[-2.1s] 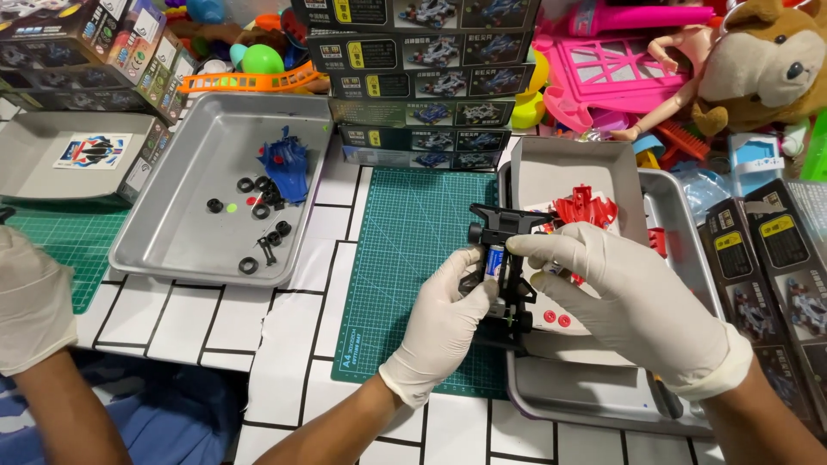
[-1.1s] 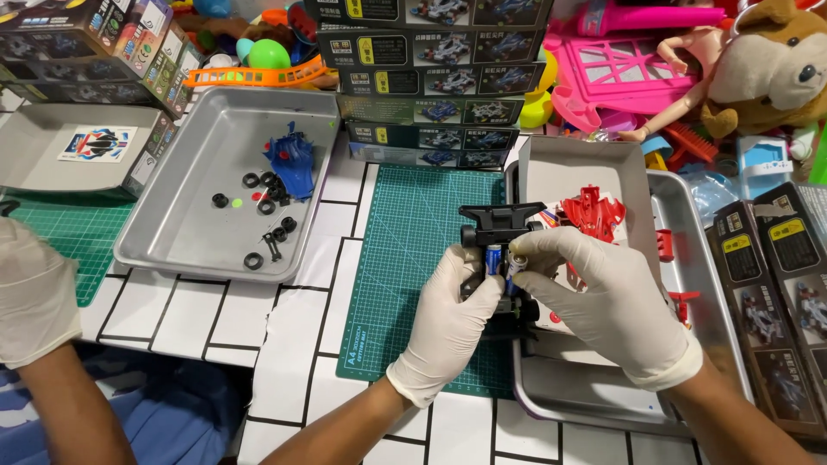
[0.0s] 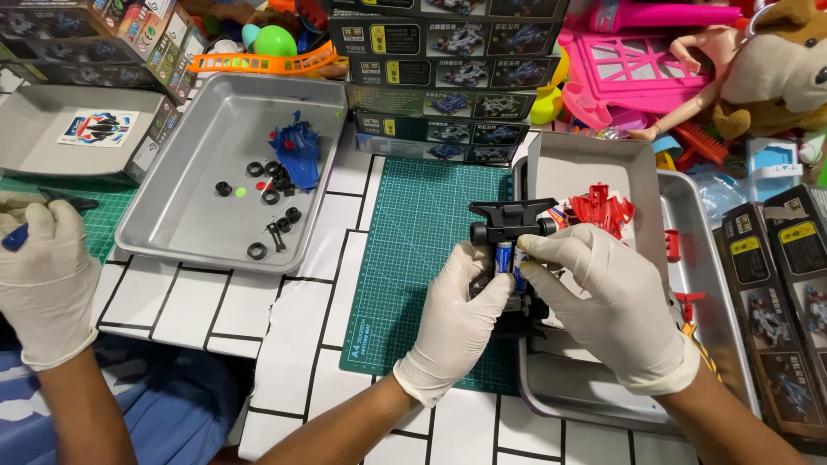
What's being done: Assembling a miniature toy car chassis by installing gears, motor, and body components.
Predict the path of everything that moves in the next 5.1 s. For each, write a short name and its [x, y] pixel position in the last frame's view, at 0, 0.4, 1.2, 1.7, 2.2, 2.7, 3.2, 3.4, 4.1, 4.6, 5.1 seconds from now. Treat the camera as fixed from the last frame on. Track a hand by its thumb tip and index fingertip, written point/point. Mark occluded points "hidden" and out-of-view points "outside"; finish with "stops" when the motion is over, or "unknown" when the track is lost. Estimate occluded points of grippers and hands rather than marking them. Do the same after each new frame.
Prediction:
black toy car chassis: [512, 265] [511, 266] [513, 270] [497, 263] [524, 277] [533, 285] [538, 293] [543, 289] [537, 286] [526, 285] [536, 293]
blue and white AA battery: [521, 266] [519, 258] [520, 266] [505, 256] [533, 274] hidden hidden hidden [542, 289] [534, 289] hidden
left hand: [508, 273]/[509, 250] [507, 278]/[506, 250] [525, 279]/[528, 253] [506, 269]/[509, 256] [536, 293]/[534, 255] [542, 300]/[543, 271] [551, 314]/[544, 283] [552, 311]/[552, 291] [549, 300]/[554, 277] [550, 307]/[545, 275] [555, 311]/[549, 272]
right hand: [527, 265]/[530, 244] [524, 261]/[534, 238] [537, 264]/[540, 253] [534, 269]/[530, 254] [532, 275]/[550, 187] [547, 275]/[548, 202] [553, 289]/[551, 218] [545, 286]/[550, 212] [553, 284]/[559, 191] [545, 297]/[546, 196] [553, 297]/[551, 203]

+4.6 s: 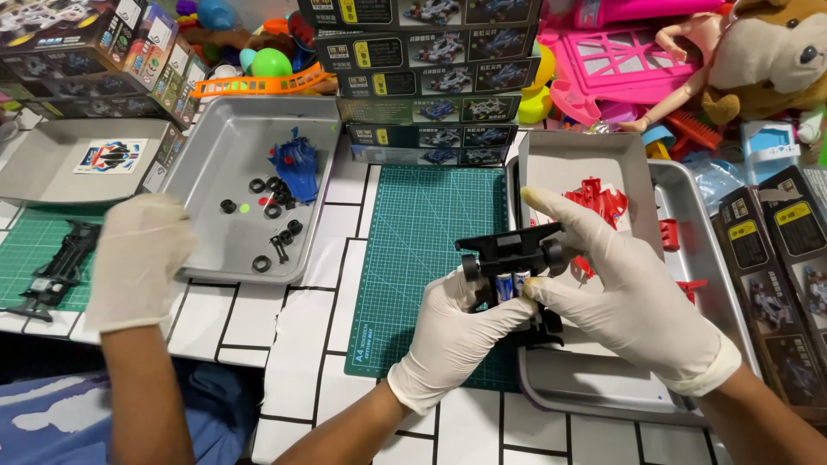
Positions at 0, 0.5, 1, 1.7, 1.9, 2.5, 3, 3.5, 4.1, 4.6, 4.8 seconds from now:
black toy car chassis: [513, 280] [520, 288] [524, 288] [513, 283] [517, 286] [519, 300] [521, 304] [520, 305] [520, 300] [467, 258] [467, 258]
blue and white AA battery: [521, 284] hidden hidden [521, 286] [525, 294] hidden hidden [528, 313] [526, 308] [476, 253] [478, 256]
left hand: [537, 301]/[531, 269] [538, 304]/[532, 266] [540, 311]/[536, 283] [528, 297]/[529, 273] [535, 304]/[528, 282] [532, 309]/[514, 303] [533, 318]/[518, 306] [534, 326]/[535, 302] [529, 315]/[540, 291] [485, 262]/[489, 257] [487, 266]/[486, 262]
right hand: [532, 291]/[527, 192] [537, 291]/[530, 199] [541, 281]/[534, 218] [556, 257]/[547, 204] [563, 263]/[550, 205] [560, 308]/[540, 221] [564, 315]/[538, 230] [559, 318]/[541, 231] [557, 312]/[540, 232] [634, 239]/[628, 249] [668, 285]/[670, 297]

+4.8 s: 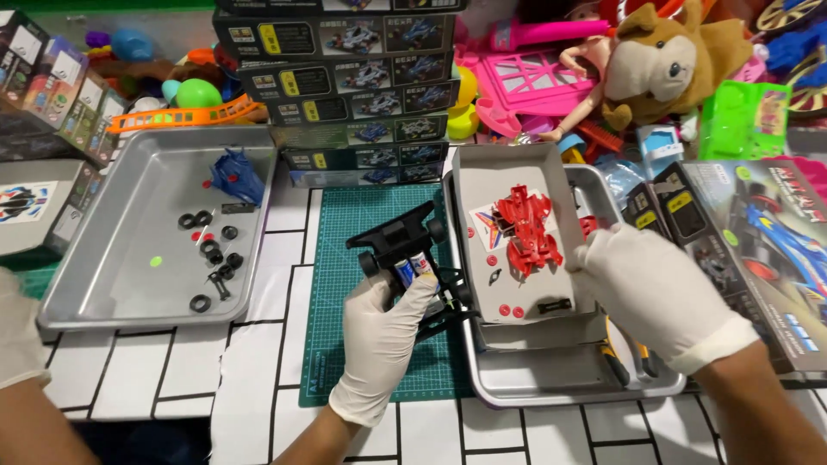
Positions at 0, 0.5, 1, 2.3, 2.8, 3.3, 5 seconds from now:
black toy car chassis: [411, 270] [446, 291] [439, 290] [471, 310] [470, 321] [465, 319] [493, 359]
blue and white AA battery: [421, 267] [455, 289] [449, 290] [479, 309] [478, 317] [475, 313] hidden
yellow and black pliers: [620, 349] [620, 349] [620, 312] [641, 310] [605, 343] [538, 362] hidden
left hand: [430, 275]/[430, 272] [459, 297]/[464, 282] [456, 294]/[455, 280] [487, 316]/[488, 295] [486, 325]/[495, 310] [481, 317]/[490, 307] [501, 382]/[508, 354]
right hand: [592, 274]/[596, 285] [660, 315]/[592, 278] [646, 308]/[622, 306] [659, 312]/[669, 273] [614, 337]/[617, 309] [566, 379]/[563, 325] unknown

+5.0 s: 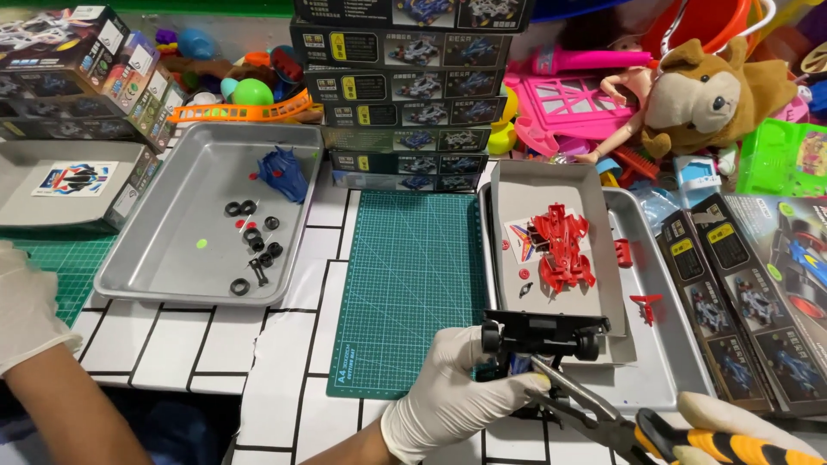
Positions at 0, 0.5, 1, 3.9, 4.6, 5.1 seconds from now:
black toy car chassis: [536, 358] [536, 354] [515, 324] [487, 298] [493, 305] [546, 358]
blue and white AA battery: hidden hidden [523, 329] [496, 297] [501, 300] [553, 353]
left hand: [545, 379]/[551, 354] [548, 375]/[558, 337] [533, 338]/[529, 310] [504, 303]/[505, 290] [510, 304]/[511, 291] [559, 362]/[558, 353]

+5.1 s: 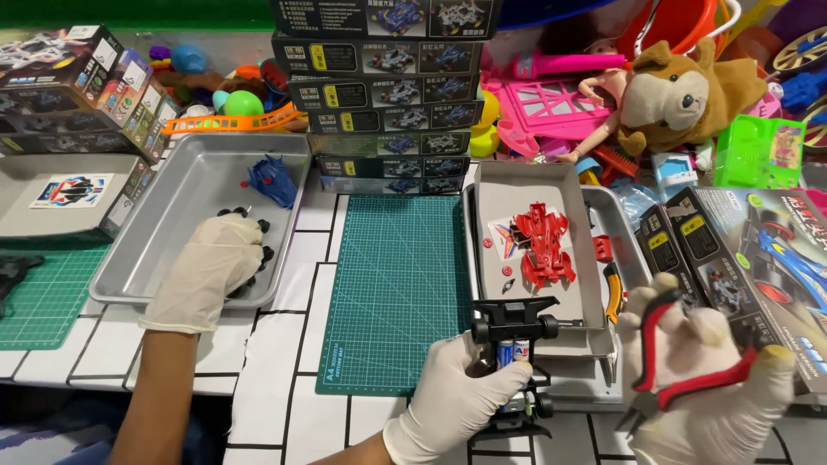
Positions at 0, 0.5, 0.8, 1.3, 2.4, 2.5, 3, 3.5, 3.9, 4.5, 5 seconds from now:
black toy car chassis: [514, 358] [513, 371] [516, 380] [516, 373] [519, 367] [520, 369] [520, 373] [525, 383] [525, 390] stops
blue and white AA battery: [521, 353] [522, 367] [524, 381] [524, 376] hidden hidden hidden [532, 386] [533, 391] [536, 393] [536, 396]
red and black pliers: [672, 368] [652, 389] [644, 412] [634, 443] [606, 412] [605, 406] [610, 396] [648, 401] [645, 410] [633, 417] [642, 431]
left hand: [526, 362]/[526, 353] [530, 378]/[532, 358] [537, 389]/[539, 357] [533, 384]/[532, 373] [534, 378]/[540, 347] [532, 378]/[539, 346] [537, 383]/[541, 354] [535, 397]/[540, 376] [536, 400]/[526, 407] [540, 401]/[527, 410] [539, 408]/[515, 415]
right hand: [785, 351]/[711, 337] [694, 355]/[689, 303] [759, 357]/[676, 351] [679, 394]/[634, 409] [574, 442]/[597, 365] [573, 432]/[600, 351] [587, 422]/[605, 326] [705, 413]/[659, 382] [653, 397]/[637, 407] [637, 406]/[610, 413] [634, 433]/[596, 430]

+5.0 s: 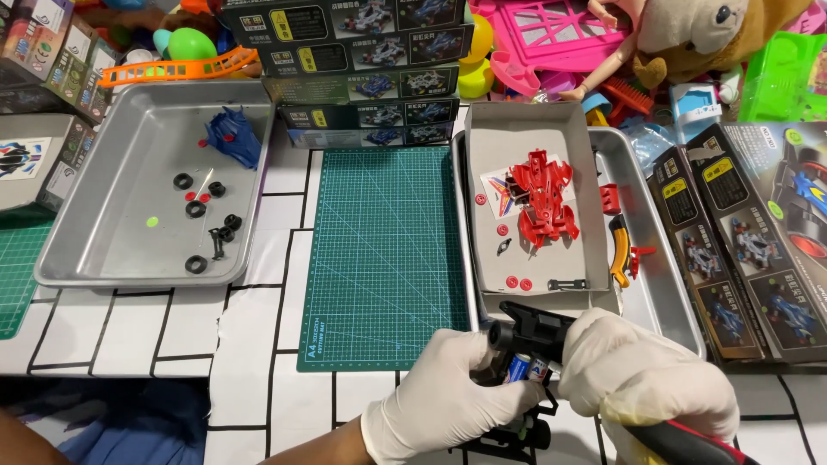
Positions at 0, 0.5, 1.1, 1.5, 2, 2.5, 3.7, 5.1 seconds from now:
black toy car chassis: [525, 369] [522, 361] [522, 357] [521, 356] [518, 356] [499, 347] [499, 338] [494, 336]
blue and white AA battery: [536, 371] [531, 366] [531, 360] [528, 360] [527, 357] hidden [508, 335] [505, 330]
red and black pliers: [672, 440] [652, 450] [632, 461] [648, 464] [658, 460] [641, 449] [712, 406] [786, 431]
left hand: [540, 384]/[513, 392] [535, 379]/[518, 384] [533, 372]/[511, 377] [531, 370]/[514, 379] [524, 367]/[525, 369] [523, 355]/[528, 345] [511, 338]/[517, 318] [512, 333]/[517, 319]
right hand: [665, 450]/[609, 429] [559, 442]/[570, 448] [581, 445]/[574, 432] [576, 454]/[574, 441] [598, 448]/[587, 438] [576, 441]/[548, 423] [709, 387]/[676, 346] [819, 389]/[779, 346]

